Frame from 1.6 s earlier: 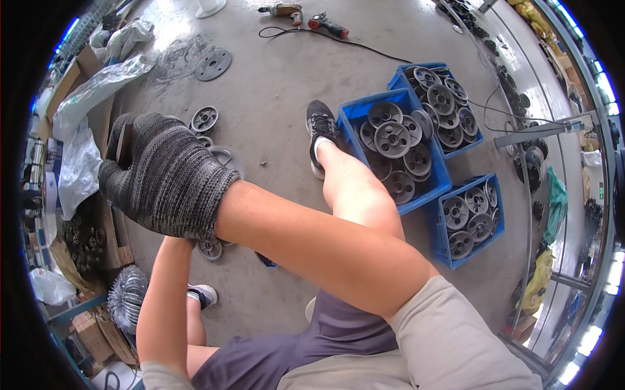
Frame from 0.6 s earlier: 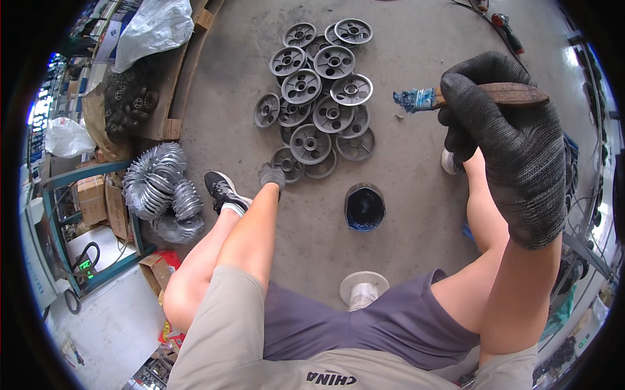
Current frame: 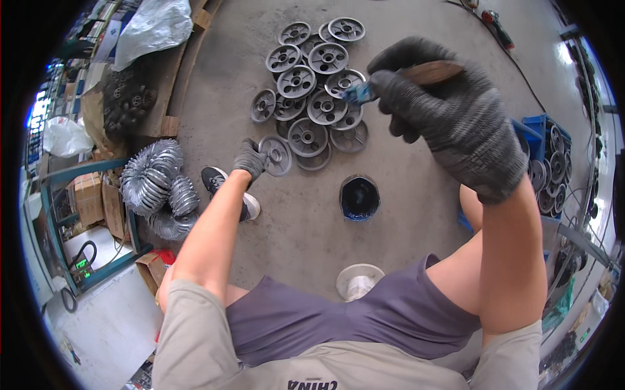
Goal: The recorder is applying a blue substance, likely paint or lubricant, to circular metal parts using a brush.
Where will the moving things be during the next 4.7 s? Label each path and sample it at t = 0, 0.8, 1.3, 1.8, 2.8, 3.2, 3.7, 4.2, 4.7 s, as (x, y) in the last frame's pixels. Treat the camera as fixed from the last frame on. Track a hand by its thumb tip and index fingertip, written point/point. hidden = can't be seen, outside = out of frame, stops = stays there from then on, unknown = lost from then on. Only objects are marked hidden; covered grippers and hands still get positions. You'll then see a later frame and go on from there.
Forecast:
wooden-handled brush: (402, 82) (316, 168) (325, 194) (326, 198) (460, 100) outside outside (479, 88) (402, 127)
grey metal wheel: (274, 156) (251, 168) (278, 179) (281, 174) (285, 141) hidden hidden hidden hidden
grey metal wheel: (308, 137) hidden hidden hidden hidden hidden hidden (305, 140) (281, 111)
left hand: (265, 150)/(256, 148) (204, 146)/(226, 131) (226, 143)/(250, 134) (260, 156)/(271, 151) (236, 129)/(255, 122) (307, 69)/(322, 68) (437, 82)/(426, 73) (292, 144)/(287, 141) (261, 106)/(255, 103)
right hand: (377, 82)/(381, 73) (298, 180)/(293, 154) (317, 211)/(296, 189) (329, 194)/(307, 176) (437, 95)/(431, 94) outside (487, 17)/(490, 19) (461, 87)/(459, 77) (385, 134)/(389, 132)

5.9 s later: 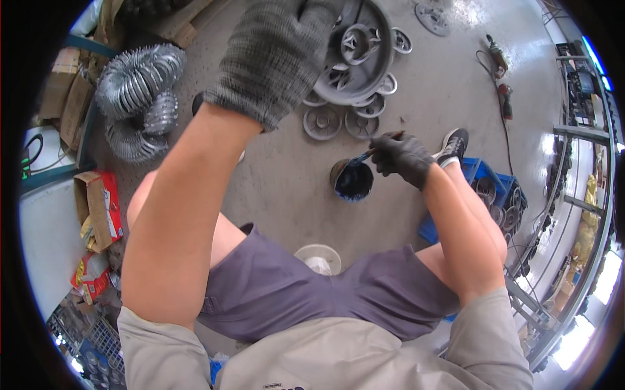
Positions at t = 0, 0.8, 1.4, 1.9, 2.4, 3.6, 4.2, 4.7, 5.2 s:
wooden-handled brush: (373, 151) (447, 113) (434, 139) (468, 122) (484, 129) (550, 133) (516, 130) (442, 130) (359, 182)
grey metal wheel: (353, 47) (385, 105) (379, 116) (400, 114) (380, 107) hidden hidden hidden hidden
grey metal wheel: (321, 122) (321, 122) (321, 122) (321, 122) (321, 122) (321, 122) (336, 119) (415, 95) (367, 41)
left hand: (318, 21)/outside (373, 54)/(368, 75) (373, 71)/(368, 90) (401, 88)/(385, 85) (372, 68)/(367, 79) (235, 96)/(230, 94) (289, 125)/(275, 121) (308, 60)/(309, 44) (315, 16)/outside
right hand: (375, 139)/(375, 149) (443, 107)/(433, 102) (422, 144)/(427, 127) (462, 112)/(451, 114) (477, 123)/(474, 115) (551, 123)/(543, 119) (512, 122)/(510, 119) (432, 126)/(433, 129) (358, 182)/(364, 181)

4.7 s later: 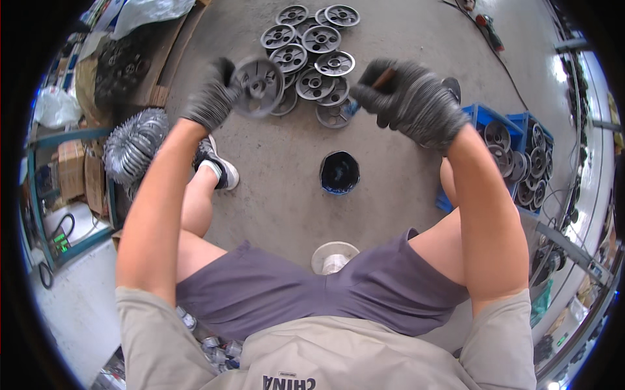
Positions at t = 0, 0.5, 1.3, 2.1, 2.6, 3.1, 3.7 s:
wooden-handled brush: (371, 90) (348, 171) (326, 96) (305, 104) (301, 121) (331, 81) (346, 84)
grey metal wheel: (258, 87) (293, 28) (259, 76) (306, 115) (307, 115) (311, 109) (303, 114)
left hand: (237, 82)/(233, 68) (147, 94)/(142, 72) (188, 68)/(187, 66) (247, 77)/(259, 82) (257, 80)/(268, 91) (260, 83)/(260, 85) (259, 80)/(268, 87)
right hand: (352, 91)/(364, 93) (345, 171)/(353, 168) (322, 81)/(330, 96) (288, 112)/(287, 100) (293, 120)/(280, 103) (312, 75)/(320, 75) (327, 89)/(329, 75)

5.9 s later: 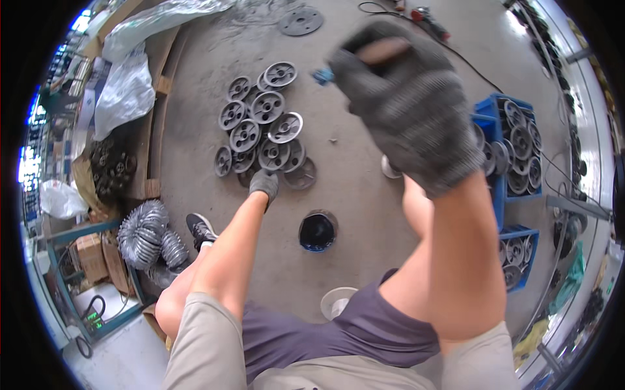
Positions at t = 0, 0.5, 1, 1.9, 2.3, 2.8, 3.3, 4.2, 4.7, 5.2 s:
wooden-handled brush: (363, 59) (364, 96) (294, 186) (321, 230) (261, 204) (198, 216) (201, 218) (226, 223) (317, 236) (316, 240)
grey metal wheel: (274, 154) (269, 157) (204, 180) (164, 193) (159, 212) (202, 215) (211, 219) (212, 221) (170, 203) (171, 206)
left hand: (266, 172)/(264, 170) (266, 168)/(268, 168) (176, 173)/(183, 172) (134, 222)/(126, 205) (128, 217)/(132, 208) (164, 208)/(178, 199) (169, 210)/(184, 199) (181, 219)/(185, 209) (128, 209)/(138, 205) (135, 214)/(146, 212)
right hand: (339, 82)/(327, 63) (341, 104)/(350, 97) (290, 196)/(294, 188) (322, 238)/(329, 236) (254, 199)/(261, 200) (189, 223)/(195, 209) (194, 228)/(194, 213) (218, 233)/(222, 220) (317, 241)/(316, 235) (315, 243)/(317, 241)

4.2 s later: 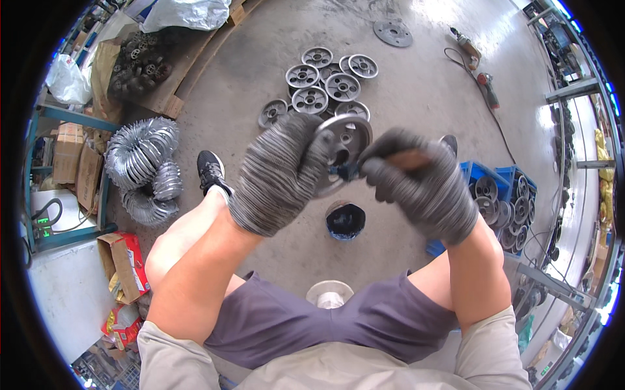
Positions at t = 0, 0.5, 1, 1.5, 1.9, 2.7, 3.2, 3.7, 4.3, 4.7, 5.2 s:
wooden-handled brush: (383, 165) (349, 224) (342, 228) (353, 201) (343, 226) (346, 212) (400, 139) (375, 155) (356, 180) (393, 168) (381, 169)
grey metal wheel: (339, 156) (288, 116) (286, 121) (282, 122) (290, 122) (287, 122) (309, 138) (325, 154) (325, 168) (335, 157) (336, 160)
left hand: (323, 134)/(320, 127) (253, 77)/(261, 84) (266, 89)/(269, 99) (257, 84)/(264, 96) (267, 86)/(274, 94) (266, 108)/(263, 94) (282, 108)/(287, 113) (301, 120)/(306, 114) (321, 139)/(318, 133) (324, 136)/(319, 123) (323, 134)/(321, 126)
right hand: (370, 170)/(370, 161) (349, 228)/(347, 223) (341, 230)/(341, 229) (355, 196)/(352, 195) (345, 231)/(342, 226) (349, 205)/(346, 204) (419, 143)/(398, 126) (379, 168)/(363, 150) (373, 192)/(349, 179) (384, 175)/(377, 159) (379, 167)/(368, 156)

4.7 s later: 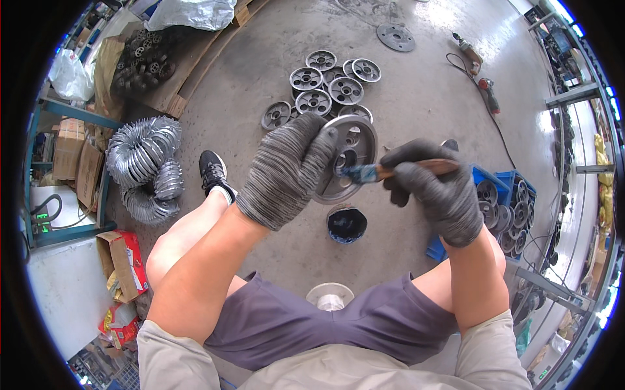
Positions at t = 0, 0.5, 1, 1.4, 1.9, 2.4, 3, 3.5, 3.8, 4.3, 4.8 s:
wooden-handled brush: (400, 171) (389, 172) (482, 143) (530, 106) (527, 124) (512, 138) (365, 207) (355, 227) (345, 219) (398, 144) (391, 140)
grey metal wheel: (343, 159) (344, 163) (331, 144) (496, 160) hidden hidden hidden hidden hidden hidden hidden
grey metal wheel: hidden hidden hidden hidden (311, 126) (343, 147) (284, 72) (319, 109) (279, 110) (294, 136) (335, 157)
left hand: (333, 138)/(327, 125) (332, 136)/(329, 129) (303, 122)/(310, 120) (496, 132)/(493, 126) (309, 149)/(303, 152) (330, 145)/(324, 146) (237, 68)/(246, 61) (228, 70)/(258, 70) (223, 68)/(243, 69) (282, 105)/(278, 106) (309, 121)/(315, 125)
right hand: (392, 178)/(384, 162) (387, 169)/(376, 159) (467, 149)/(465, 138) (533, 105)/(528, 95) (527, 117)/(517, 111) (507, 134)/(506, 124) (368, 210)/(362, 205) (363, 230)/(361, 226) (348, 218)/(349, 215) (411, 130)/(397, 134) (401, 134)/(386, 129)

